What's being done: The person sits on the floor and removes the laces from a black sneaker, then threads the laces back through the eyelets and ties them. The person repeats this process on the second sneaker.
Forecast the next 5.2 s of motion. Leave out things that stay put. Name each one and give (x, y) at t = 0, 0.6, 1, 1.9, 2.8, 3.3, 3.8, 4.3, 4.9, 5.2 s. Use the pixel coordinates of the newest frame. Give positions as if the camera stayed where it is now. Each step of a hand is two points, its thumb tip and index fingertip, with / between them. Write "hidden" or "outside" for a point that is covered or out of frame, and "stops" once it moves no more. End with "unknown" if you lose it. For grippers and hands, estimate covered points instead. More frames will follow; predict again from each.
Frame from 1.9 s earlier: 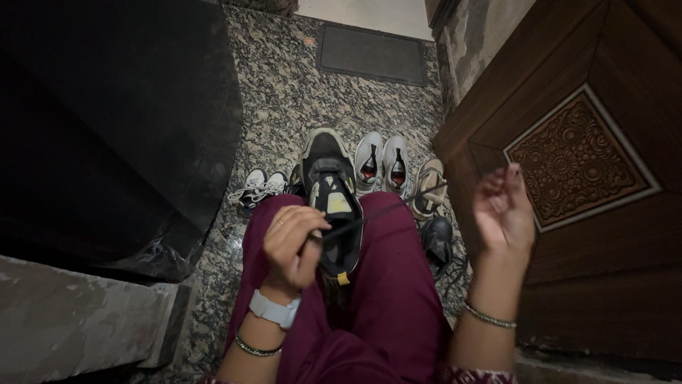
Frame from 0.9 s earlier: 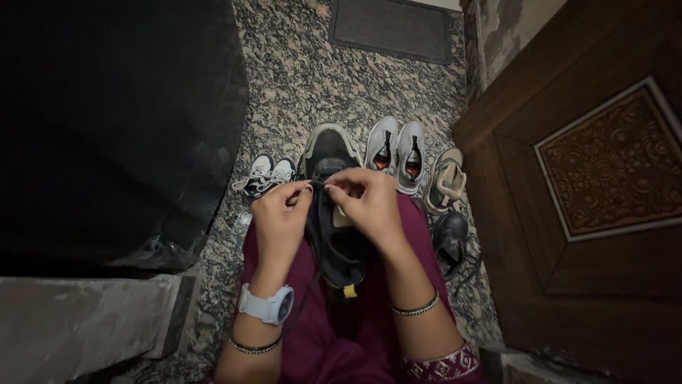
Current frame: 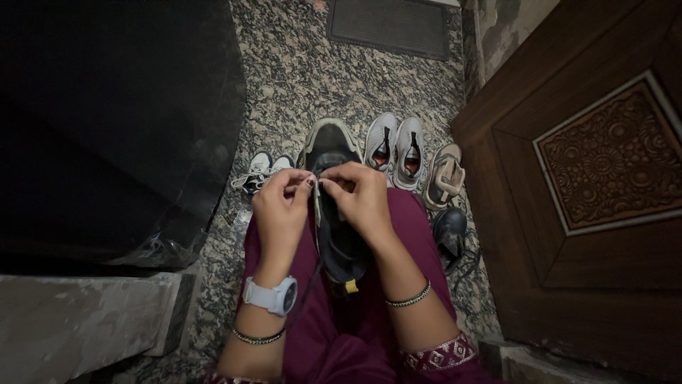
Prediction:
black sneaker with yellow heel tab: (334, 203) (335, 203) (331, 204) (333, 205) (331, 203) (332, 205) (334, 208) (335, 209) (341, 212) (338, 218)
black shoelace: (318, 181) (300, 184) (277, 200) (301, 195) (282, 200) (287, 221) (301, 191) (330, 197) (331, 216) (337, 254)
left hand: (308, 178)/(306, 175) (229, 179)/(229, 176) (133, 229)/(146, 227) (264, 187)/(267, 187) (189, 244)/(195, 249) (216, 239)/(228, 253) (273, 217)/(276, 212) (304, 198)/(306, 189) (303, 204)/(308, 189) (317, 256)/(307, 254)
right hand: (326, 183)/(326, 175) (363, 162)/(355, 160) (365, 162)/(358, 160) (340, 178)/(347, 175) (354, 178)/(356, 176) (354, 180)/(357, 177) (305, 255)/(337, 241) (359, 217)/(352, 221) (345, 259)/(345, 272) (372, 258)/(364, 264)

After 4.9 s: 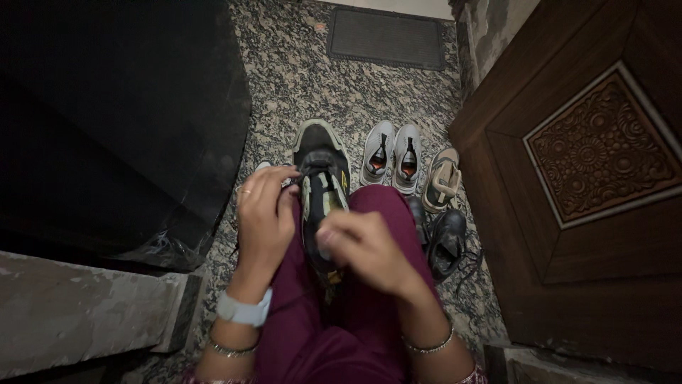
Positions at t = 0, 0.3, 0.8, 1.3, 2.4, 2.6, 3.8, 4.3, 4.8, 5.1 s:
black shoelace: (314, 197) (321, 232) (382, 214) (353, 213) (332, 177) (337, 174) (338, 174) (338, 172) stops
left hand: (290, 188)/(293, 174) (303, 234)/(294, 232) (356, 248)/(353, 238) (310, 224)/(327, 205) (328, 180)/(326, 174) (332, 182)/(331, 176) (334, 181)/(330, 174) (335, 178)/(331, 182) (333, 176)/(333, 171) (333, 176)/(335, 169)
right hand: (326, 235)/(328, 248) (351, 234)/(345, 241) (423, 186)/(420, 186) (391, 214)/(380, 213) (345, 185)/(344, 173) (351, 185)/(348, 171) (351, 186)/(346, 173) (349, 185)/(347, 172) (346, 170)/(343, 166) (349, 167)/(344, 165)

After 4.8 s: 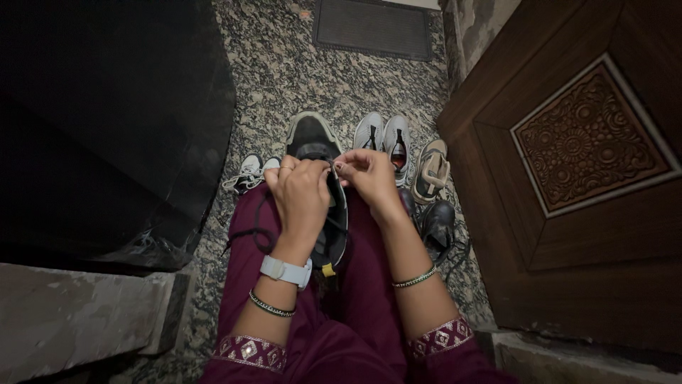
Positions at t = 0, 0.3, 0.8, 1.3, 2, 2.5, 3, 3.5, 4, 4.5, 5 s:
black shoelace: (331, 165) (332, 164) (347, 167) (384, 159) (366, 174) (373, 162) (372, 160) (352, 167) (312, 182) (307, 183) (303, 183)
left hand: (326, 173)/(325, 168) (325, 172)/(328, 166) (318, 189)/(297, 161) (315, 192)/(306, 181) (311, 186)/(300, 178) (301, 187)/(294, 177) (297, 187)/(295, 180) (322, 200)/(303, 186) (301, 191)/(297, 189) (298, 183)/(297, 183) (290, 186)/(288, 182)
right hand: (338, 166)/(336, 162) (341, 163)/(336, 161) (396, 152)/(401, 154) (464, 115)/(466, 117) (406, 159)/(409, 147) (437, 155)/(433, 154) (428, 162)/(420, 167) (391, 170)/(387, 146) (319, 185)/(321, 176) (320, 185)/(317, 181) (308, 183)/(317, 171)

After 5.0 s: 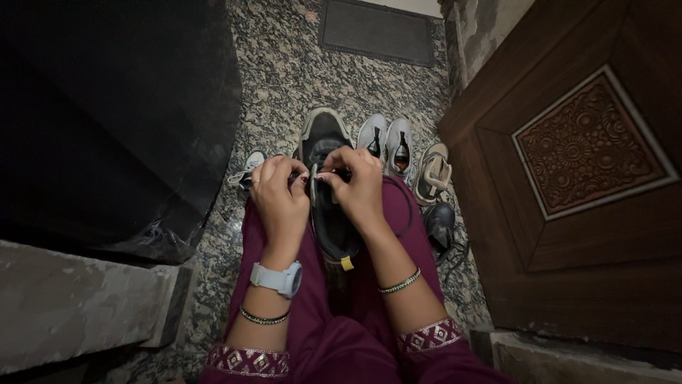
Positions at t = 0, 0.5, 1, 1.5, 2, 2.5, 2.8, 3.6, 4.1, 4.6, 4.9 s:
black shoelace: (315, 175) (332, 173) (329, 173) (327, 167) (327, 165) (325, 168) (323, 168) (306, 181) (298, 180) stops
left hand: (303, 178)/(301, 174) (278, 174)/(279, 167) (270, 190)/(274, 176) (245, 199)/(252, 207) (288, 195)/(276, 175) (264, 213)/(267, 220) (253, 188)/(252, 206) (270, 189)/(262, 175) (253, 197)/(248, 201) (59, 220)/(125, 250) (146, 200)/(147, 178)
right hand: (320, 175)/(329, 164) (384, 147)/(383, 145) (401, 147)/(393, 146) (384, 149)/(378, 151) (380, 150)/(373, 153) (379, 150)/(371, 154) (378, 150)/(371, 155) (353, 180)/(351, 168) stops

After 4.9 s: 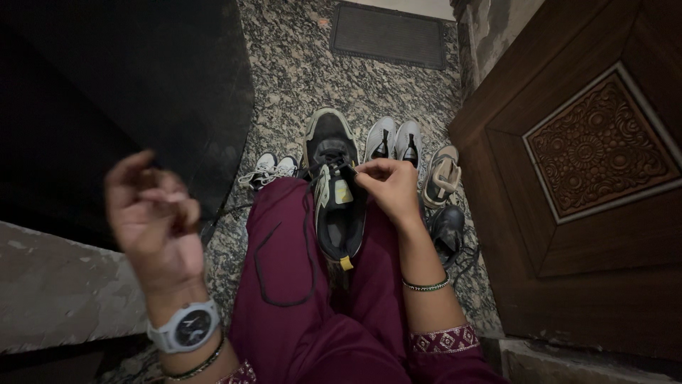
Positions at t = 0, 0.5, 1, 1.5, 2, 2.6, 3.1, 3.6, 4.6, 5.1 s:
black shoelace: (298, 179) (312, 182) (337, 163) (346, 163) (349, 170) (350, 170) (352, 171) (336, 167) (342, 166) (344, 168)
left hand: (157, 191)/(158, 171) (297, 210)/(290, 190) (341, 173)/(332, 147) (339, 160)/(337, 159) (342, 179)/(343, 174) (349, 176)/(339, 163) (350, 176)/(342, 164) (316, 142)/(311, 136) (304, 147)/(304, 142) (322, 160)/(314, 164)
right hand: (360, 176)/(359, 168) (360, 177)/(358, 169) (360, 177)/(357, 170) (366, 178)/(361, 169) (365, 178)/(361, 171) (366, 171)/(360, 172) (361, 173)/(358, 172) (382, 158)/(378, 160) (505, 156)/(498, 157) (375, 173)/(373, 168)

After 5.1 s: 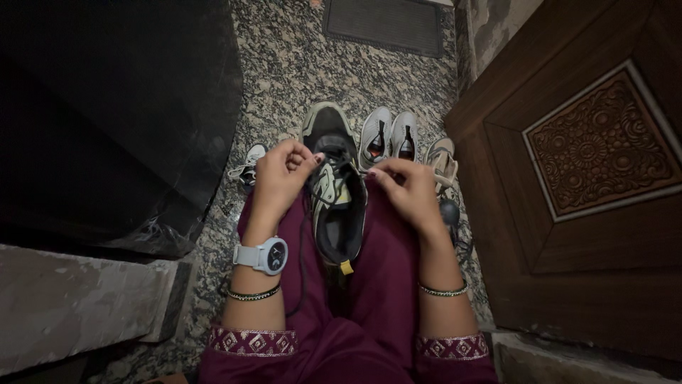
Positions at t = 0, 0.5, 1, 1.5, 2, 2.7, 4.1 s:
black shoelace: (341, 167) (369, 170) (356, 169) (365, 170) (368, 162) (365, 173) (319, 180)
left hand: (318, 158)/(310, 162) (321, 157)/(319, 167) (340, 189)/(311, 179) (312, 184)/(296, 188) (321, 199)/(305, 169) (318, 202)/(312, 190) (305, 187)/(302, 183)
right hand: (375, 173)/(372, 167) (454, 158)/(449, 158) (427, 157)/(425, 161) (437, 157)/(435, 175) (445, 157)/(444, 140) (439, 154)/(437, 138) (321, 188)/(330, 178)

